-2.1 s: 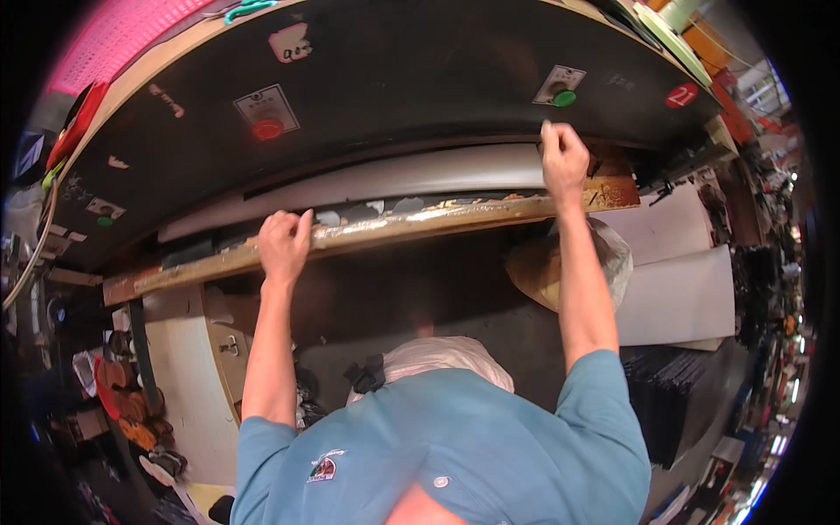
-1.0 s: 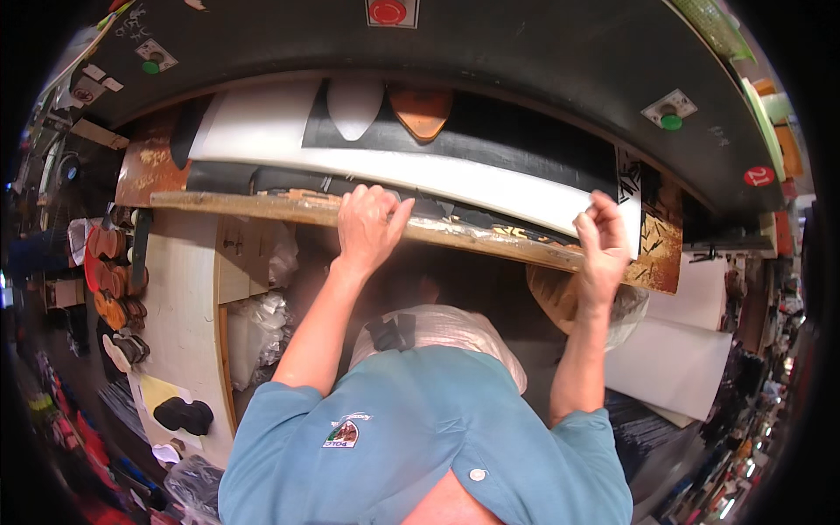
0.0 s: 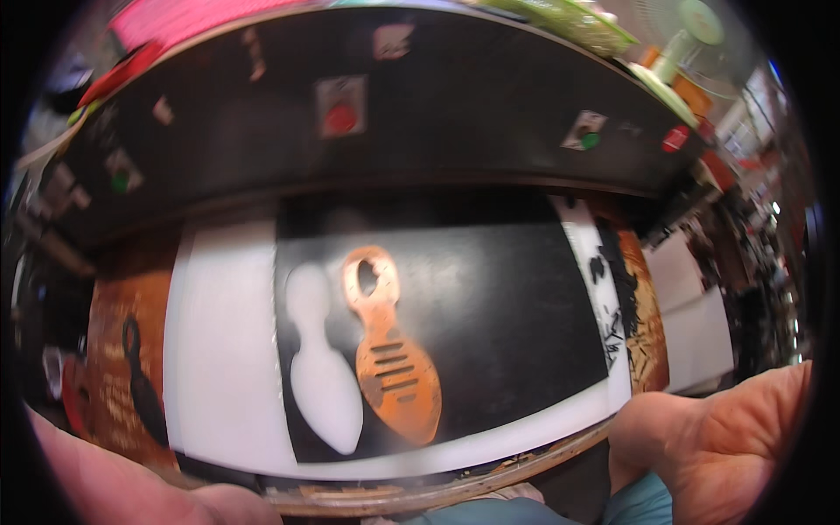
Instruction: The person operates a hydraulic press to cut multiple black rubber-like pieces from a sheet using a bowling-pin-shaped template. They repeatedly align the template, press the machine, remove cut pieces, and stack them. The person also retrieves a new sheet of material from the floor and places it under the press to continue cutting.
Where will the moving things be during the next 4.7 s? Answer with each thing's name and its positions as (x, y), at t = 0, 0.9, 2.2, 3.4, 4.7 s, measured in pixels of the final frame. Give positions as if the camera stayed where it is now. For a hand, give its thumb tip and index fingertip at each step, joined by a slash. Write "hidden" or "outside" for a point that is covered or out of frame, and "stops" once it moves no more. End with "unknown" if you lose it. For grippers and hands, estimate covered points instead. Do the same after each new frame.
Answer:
orange sole-shaped cutting die: (387, 344) (412, 328) (450, 308) hidden (454, 407)
black rubber sheet: (446, 322) (446, 322) (446, 322) (451, 334) (446, 503)
white cutting board: (381, 348) (381, 348) (381, 348) (413, 342) outside
worn wooden sliding press table: (394, 493) (394, 493) (394, 493) (474, 459) outside
left hand: (207, 514)/(110, 476) (351, 392)/(353, 360) (214, 413)/(204, 390) (372, 393)/(362, 410) (432, 521)/outside
right hand: (594, 502)/(710, 357) (431, 397)/(427, 323) (449, 385)/(455, 328) (554, 360)/(562, 368) (448, 461)/(473, 409)

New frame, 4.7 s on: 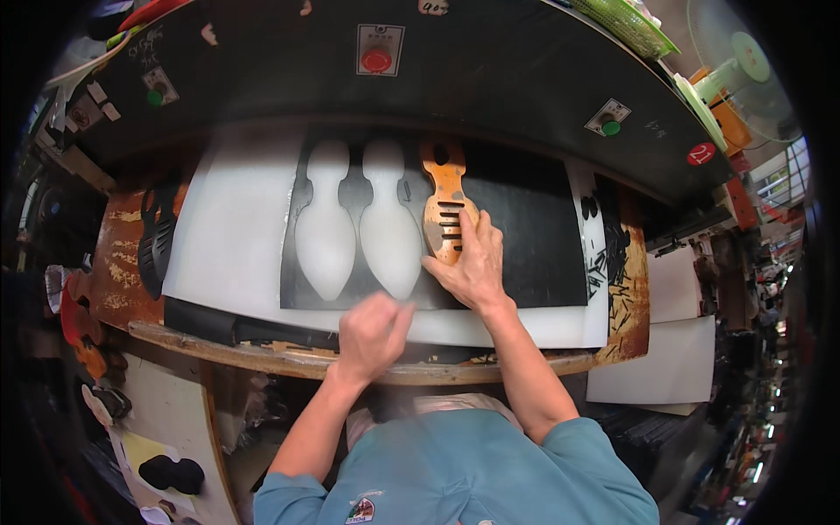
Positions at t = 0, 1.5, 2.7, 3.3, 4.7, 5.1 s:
orange sole-shaped cutting die: (448, 203) (498, 237) (513, 269) stops
black slotted rubber sole: hidden (291, 234) (381, 347) (380, 340) (205, 281) (154, 227)
left hand: (404, 309)/(395, 316) (246, 289)/(247, 279) (345, 361)/(362, 339) (324, 362)/(347, 340) (186, 313)/(188, 285) (155, 248)/(143, 238)
right hand: (432, 263)/(462, 213) (519, 271)/(500, 241) (408, 310)/(406, 280) (429, 302)/(431, 289) (548, 206)/(536, 223) (481, 253)/(488, 231)

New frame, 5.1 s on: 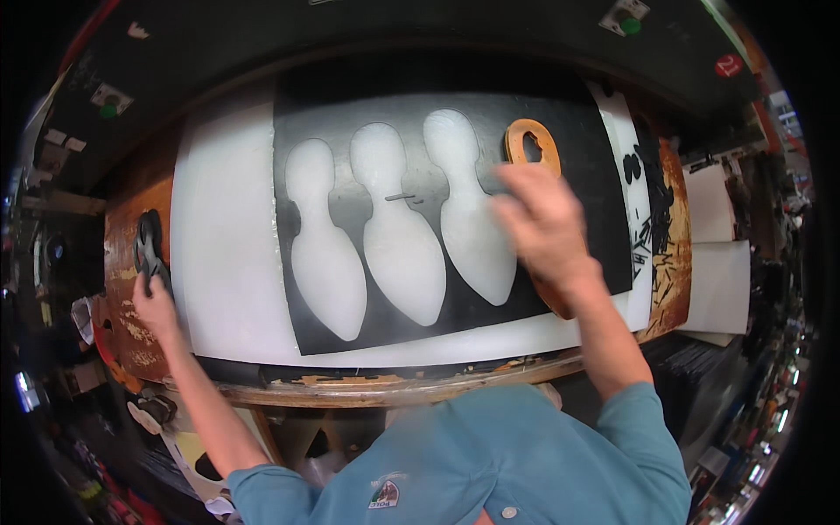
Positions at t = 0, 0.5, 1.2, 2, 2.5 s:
orange sole-shaped cutting die: (539, 190) (538, 192) (530, 188) (534, 216) hidden
black rubber sheet: (438, 203) (438, 203) (438, 203) (468, 231) (531, 283)
white cutting board: (400, 230) (400, 230) (400, 230) (443, 245) (511, 304)
worn wooden sliding press table: (407, 388) (407, 388) (407, 388) (449, 364) (500, 340)
black slotted rubber sole: (152, 256) (154, 277) (154, 277) (154, 277) hidden
left hand: (156, 278)/(144, 272) (377, 250)/(372, 222) (474, 315)/(481, 288) (453, 353)/(449, 362) (482, 340)/(468, 346)
right hand: (507, 205)/(511, 176) (531, 186)/(528, 183) (525, 267)/(550, 214) (541, 247)/(568, 212) (689, 282)/(685, 285)

